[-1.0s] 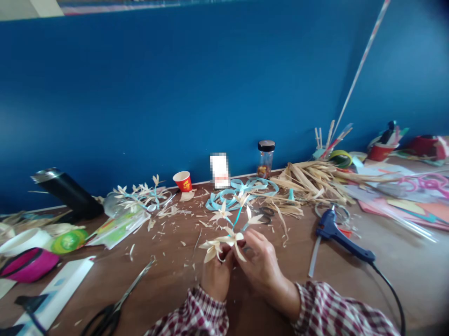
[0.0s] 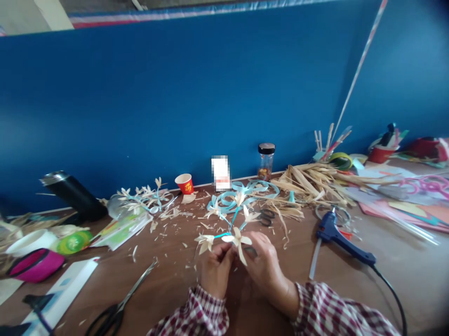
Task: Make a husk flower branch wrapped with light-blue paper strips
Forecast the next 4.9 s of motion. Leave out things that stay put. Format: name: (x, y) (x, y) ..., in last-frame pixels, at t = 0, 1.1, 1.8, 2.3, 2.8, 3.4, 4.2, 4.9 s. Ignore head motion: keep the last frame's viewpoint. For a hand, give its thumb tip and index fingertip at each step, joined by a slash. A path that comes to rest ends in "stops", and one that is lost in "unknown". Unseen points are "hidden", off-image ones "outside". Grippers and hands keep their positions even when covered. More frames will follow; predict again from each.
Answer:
husk flower branch with blue-wrapped stem: (231, 232) (216, 233) (217, 231) (223, 235) (222, 236) (218, 230) (220, 228) (217, 236)
light-blue paper strip: hidden (234, 252) (234, 252) (235, 251) (239, 249) (234, 246) (237, 246) (235, 264)
left hand: (237, 246)/(238, 249) (224, 243)/(223, 242) (225, 242)/(223, 244) (231, 245)/(229, 243) (231, 247)/(228, 241) (229, 244)/(224, 241) (228, 242)/(224, 241) (226, 253)/(222, 250)
right hand: (240, 244)/(240, 246) (236, 253)/(231, 248) (234, 256)/(232, 248) (237, 247)/(238, 255) (237, 249)/(234, 249) (244, 239)/(244, 243) (248, 239)/(249, 250) (247, 262)/(244, 252)

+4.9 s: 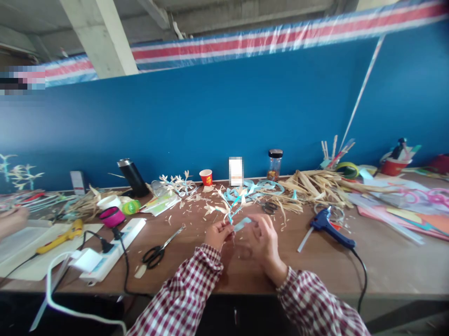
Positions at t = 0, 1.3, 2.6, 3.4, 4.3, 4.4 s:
husk flower branch with blue-wrapped stem: (229, 212) (233, 208) (234, 206) (233, 209) (239, 217) (239, 218)
light-blue paper strip: (241, 224) (241, 219) (242, 218) (239, 223) (242, 232) (242, 233)
left hand: (235, 224)/(232, 223) (240, 217)/(237, 215) (240, 218)/(238, 216) (238, 220)/(235, 219) (241, 237)/(234, 234) (241, 241)/(233, 238)
right hand: (249, 223)/(248, 218) (242, 219)/(240, 220) (242, 220)/(238, 217) (242, 222)/(241, 225) (238, 224)/(241, 229) (238, 224)/(240, 229)

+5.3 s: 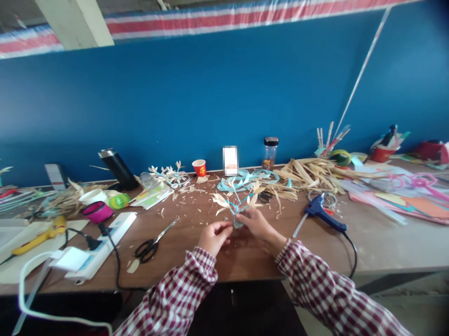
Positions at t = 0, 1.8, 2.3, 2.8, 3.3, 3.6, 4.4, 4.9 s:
light-blue paper strip: (238, 223) (243, 240) (242, 240) (247, 234) stops
blue hot glue gun: (321, 211) (321, 211) (321, 211) (321, 211) (320, 207) (334, 201) (281, 221) (261, 227)
left hand: (236, 228)/(233, 225) (235, 238)/(239, 237) (236, 241)/(240, 238) (237, 247)/(240, 243) stops
right hand: (234, 215)/(235, 218) (251, 234)/(247, 233) (255, 242)/(249, 234) (295, 225)/(288, 219) (331, 218)/(328, 208) (337, 211)/(337, 205) (285, 224)/(284, 235) (264, 230)/(263, 239)

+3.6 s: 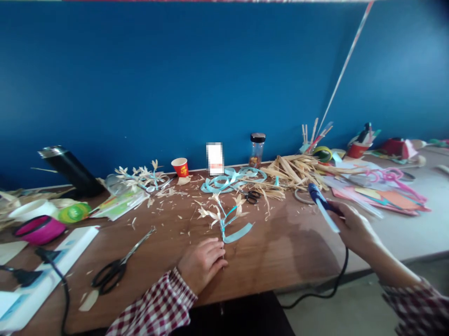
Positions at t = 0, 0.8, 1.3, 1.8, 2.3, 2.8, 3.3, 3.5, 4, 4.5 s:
blue hot glue gun: (321, 200) (271, 228) (249, 236) (247, 235) (248, 233) (244, 232) (243, 232) (244, 234) (247, 233) (244, 230)
right hand: (325, 210)/(324, 204) (276, 233)/(274, 244) (253, 240)/(252, 249) (251, 240)/(251, 248) (253, 238)/(256, 249) (249, 238)/(246, 242) (248, 238)/(247, 246) (250, 239)/(248, 245) (252, 238)/(249, 242) (250, 235)/(249, 241)

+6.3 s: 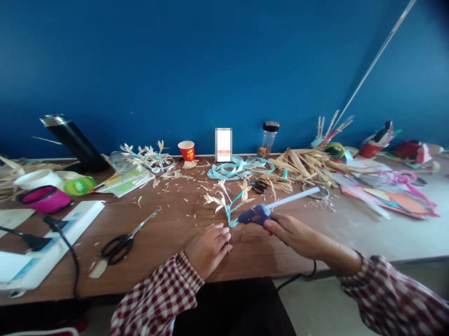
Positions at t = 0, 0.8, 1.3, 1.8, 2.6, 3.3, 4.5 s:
husk flower branch with blue-wrapped stem: (228, 209) (228, 208) (228, 208) (229, 207) (228, 208) (229, 201) (219, 200)
blue hot glue gun: (259, 217) (255, 216) (293, 207) (316, 197) (320, 201) stops
left hand: (229, 244)/(233, 237) (229, 244)/(232, 237) (229, 243)/(232, 236) (229, 243)/(232, 235) (228, 226)/(224, 232) (229, 208)/(225, 213) (220, 213)/(219, 208)
right hand: (265, 222)/(265, 228) (262, 220)/(261, 227) (297, 216)/(297, 210) (315, 204)/(323, 200) (239, 214)/(235, 214) (239, 214)/(233, 210) (238, 226)/(237, 230)

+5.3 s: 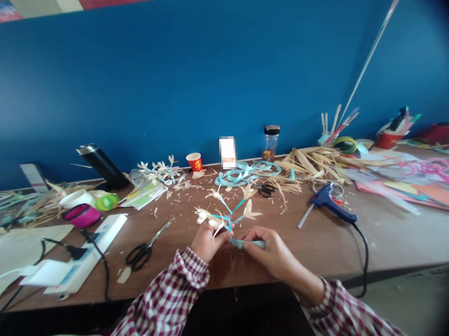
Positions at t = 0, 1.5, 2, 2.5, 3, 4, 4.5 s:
husk flower branch with blue-wrapped stem: (228, 220) (213, 219) (214, 218) (230, 215) (230, 217) (235, 221) (226, 230)
light-blue paper strip: (247, 244) (227, 252) (227, 252) (228, 255) (225, 260) (232, 271) (231, 276)
left hand: (234, 232)/(233, 233) (226, 225)/(225, 220) (234, 229)/(233, 230) (239, 236)/(238, 236) (242, 242)/(234, 244) (245, 250)/(246, 256) (244, 254)/(244, 257)
right hand: (242, 243)/(246, 248) (240, 239)/(240, 247) (243, 235)/(243, 248) (231, 223)/(229, 236) (229, 228)/(239, 234) (240, 231)/(238, 240) (240, 237)/(232, 238)

